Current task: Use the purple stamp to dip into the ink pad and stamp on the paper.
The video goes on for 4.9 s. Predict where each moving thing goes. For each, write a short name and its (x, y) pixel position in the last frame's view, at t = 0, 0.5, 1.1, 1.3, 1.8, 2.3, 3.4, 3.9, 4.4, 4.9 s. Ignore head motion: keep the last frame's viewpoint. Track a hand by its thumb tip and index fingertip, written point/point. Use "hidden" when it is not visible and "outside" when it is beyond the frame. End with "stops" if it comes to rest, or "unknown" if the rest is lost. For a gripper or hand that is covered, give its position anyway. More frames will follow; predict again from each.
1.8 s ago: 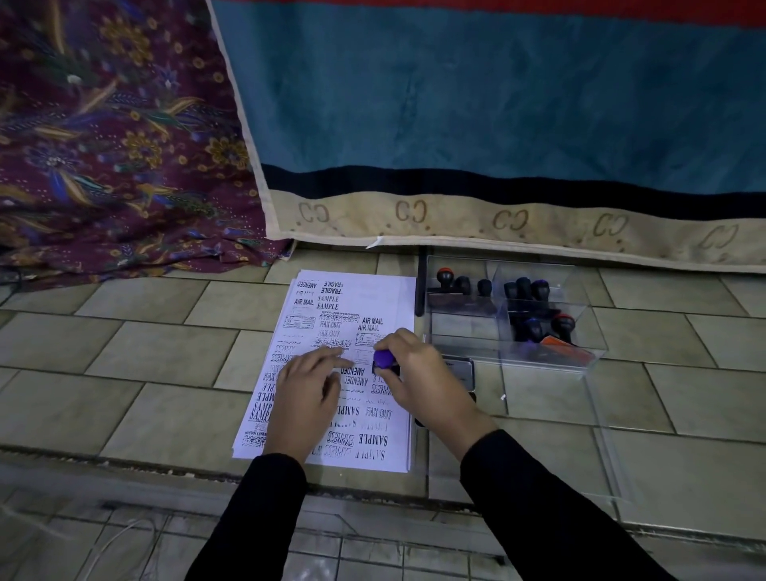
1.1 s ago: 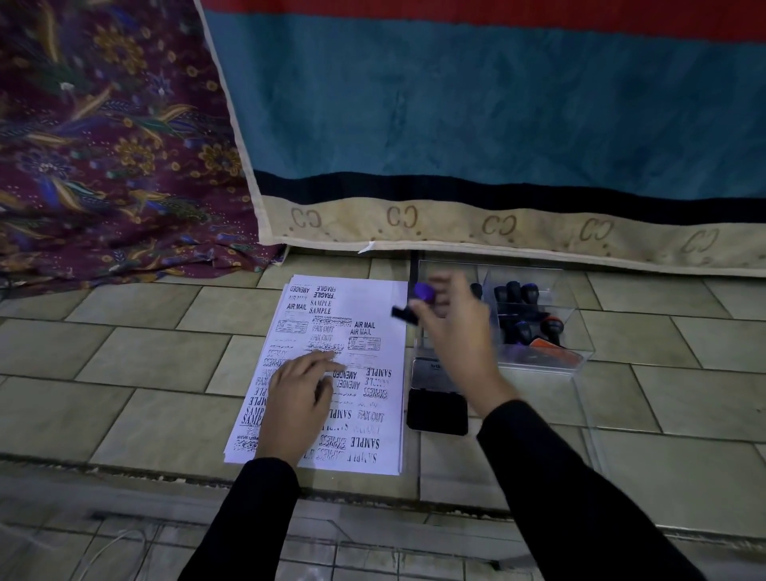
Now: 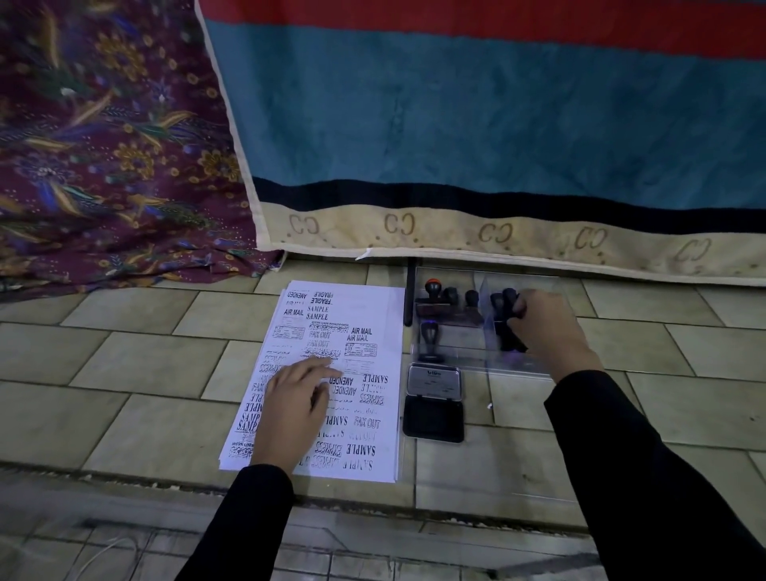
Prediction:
purple-topped rubber stamp: (505, 335) (506, 332) (491, 312) (448, 363) (439, 400) (442, 400) (380, 357) (442, 388) (428, 411) (424, 376)
right hand: (520, 321)/(517, 315) (498, 332)/(519, 327) (492, 318)/(483, 293) (447, 370)/(439, 339) (430, 412)/(427, 391) (429, 409)/(434, 386) (373, 354)/(378, 343) (433, 387)/(441, 367) (420, 410)/(427, 403) (418, 381)/(429, 372)

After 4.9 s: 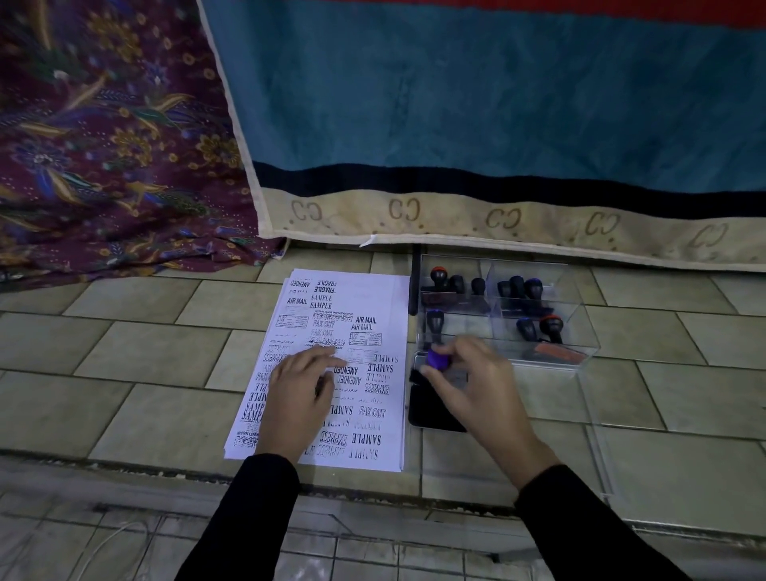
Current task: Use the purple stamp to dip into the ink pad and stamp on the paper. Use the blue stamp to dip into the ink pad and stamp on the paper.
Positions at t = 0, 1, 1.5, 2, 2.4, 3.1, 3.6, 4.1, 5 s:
purple-topped rubber stamp: (432, 365) (383, 341) (464, 273) (468, 326) stops
blue-topped rubber stamp: (527, 331) (527, 331) hidden hidden hidden (525, 315) (452, 344) (448, 365) (445, 390)
right hand: (424, 370)/(436, 361) (386, 335)/(387, 331) (461, 266)/(466, 255) (463, 314)/(470, 313) (512, 289)/(503, 292) (526, 306)/(531, 300) (456, 345)/(460, 327) (460, 364)/(440, 348) (437, 397)/(441, 386)

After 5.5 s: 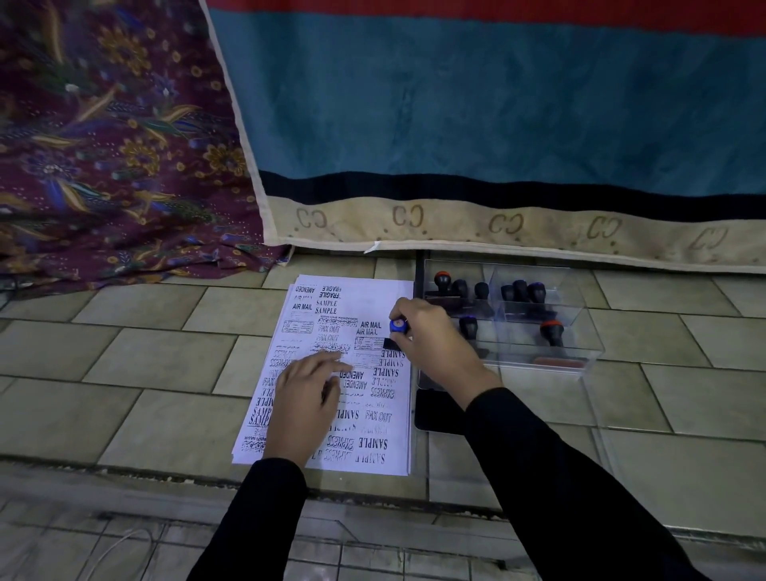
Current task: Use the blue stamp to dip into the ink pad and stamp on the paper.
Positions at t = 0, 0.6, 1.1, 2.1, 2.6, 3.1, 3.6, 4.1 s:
blue-topped rubber stamp: (396, 333) (419, 302) (457, 388) (448, 387) (396, 321) (393, 325) (394, 324) (465, 307)
right hand: (397, 330)/(396, 320) (418, 300)/(420, 286) (450, 394)/(451, 377) (441, 390)/(446, 379) (399, 318)/(395, 311) (399, 322)/(394, 320) (398, 321)/(393, 312) (465, 300)/(467, 289)

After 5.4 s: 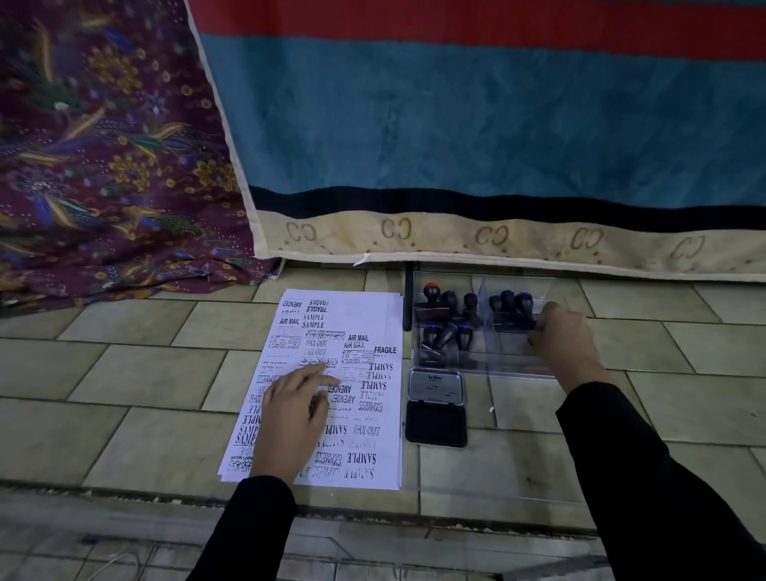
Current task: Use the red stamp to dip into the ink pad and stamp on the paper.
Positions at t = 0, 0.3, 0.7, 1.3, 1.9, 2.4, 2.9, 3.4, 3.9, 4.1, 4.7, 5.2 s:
red-topped rubber stamp: (537, 335) (522, 320) (449, 390) (438, 410) (438, 411) (443, 398) (439, 412) (439, 406) (449, 414) (449, 413) (424, 358) (381, 326)
right hand: (541, 334)/(544, 320) (512, 310)/(519, 295) (440, 391)/(440, 366) (423, 418)/(424, 392) (423, 418)/(430, 396) (428, 400)/(435, 380) (424, 421)/(431, 400) (424, 412)/(428, 390) (433, 422)/(436, 398) (433, 423)/(437, 399) (419, 364)/(421, 337) (380, 325)/(378, 309)

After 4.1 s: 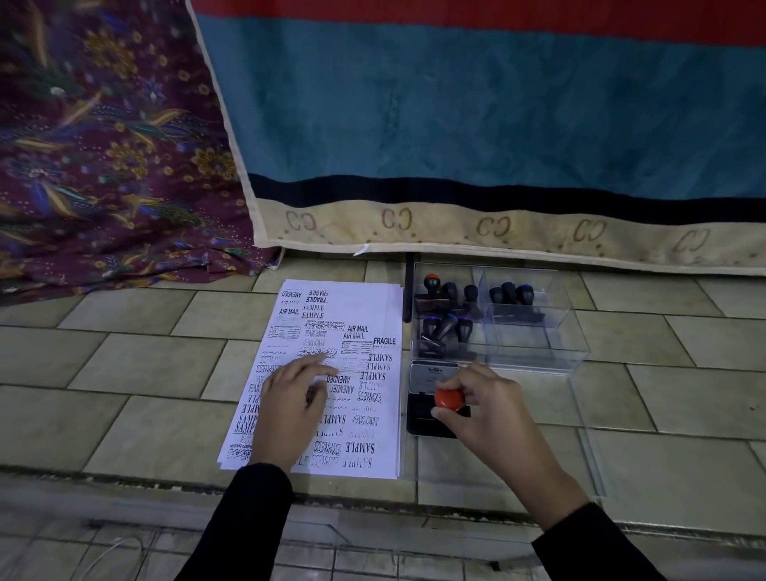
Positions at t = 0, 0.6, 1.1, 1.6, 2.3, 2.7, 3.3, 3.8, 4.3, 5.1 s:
red-topped rubber stamp: (448, 404) (425, 350) (382, 317) (377, 319) (434, 367) (441, 402) (439, 409) (443, 392) (436, 403) (437, 405)
left hand: (322, 385)/(339, 375) (321, 384)/(337, 374) (321, 385)/(337, 373) (321, 384)/(337, 374) (322, 384)/(337, 374) (321, 385)/(337, 374) (323, 381)/(337, 371) (303, 367)/(330, 354) (341, 406)/(345, 376) (347, 388)/(339, 371)
right hand: (431, 414)/(436, 390) (418, 355)/(420, 329) (379, 316)/(377, 300) (375, 316)/(373, 301) (428, 366)/(432, 343) (430, 409)/(431, 385) (427, 418)/(431, 396) (434, 392)/(439, 374) (424, 411)/(425, 387) (424, 415)/(425, 392)

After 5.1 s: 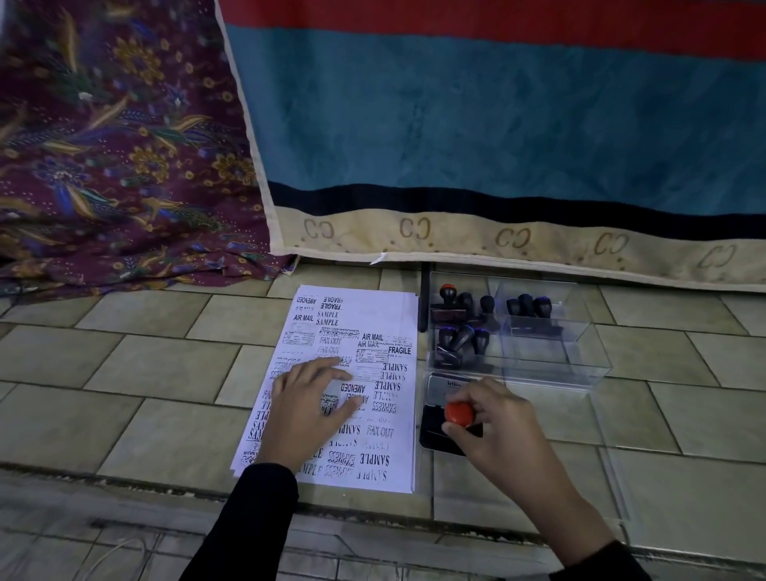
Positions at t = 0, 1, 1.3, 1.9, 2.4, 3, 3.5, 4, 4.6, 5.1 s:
red-topped rubber stamp: (456, 419) (388, 310) (389, 312) (390, 315) (390, 314) (460, 271) (481, 333) (477, 342) stops
right hand: (442, 429)/(444, 405) (381, 309)/(382, 295) (381, 311)/(383, 295) (386, 314)/(386, 302) (382, 317)/(385, 302) (455, 267)/(470, 244) (479, 318)/(479, 312) (481, 327)/(483, 323) (447, 283)/(452, 287) (451, 277)/(455, 266)

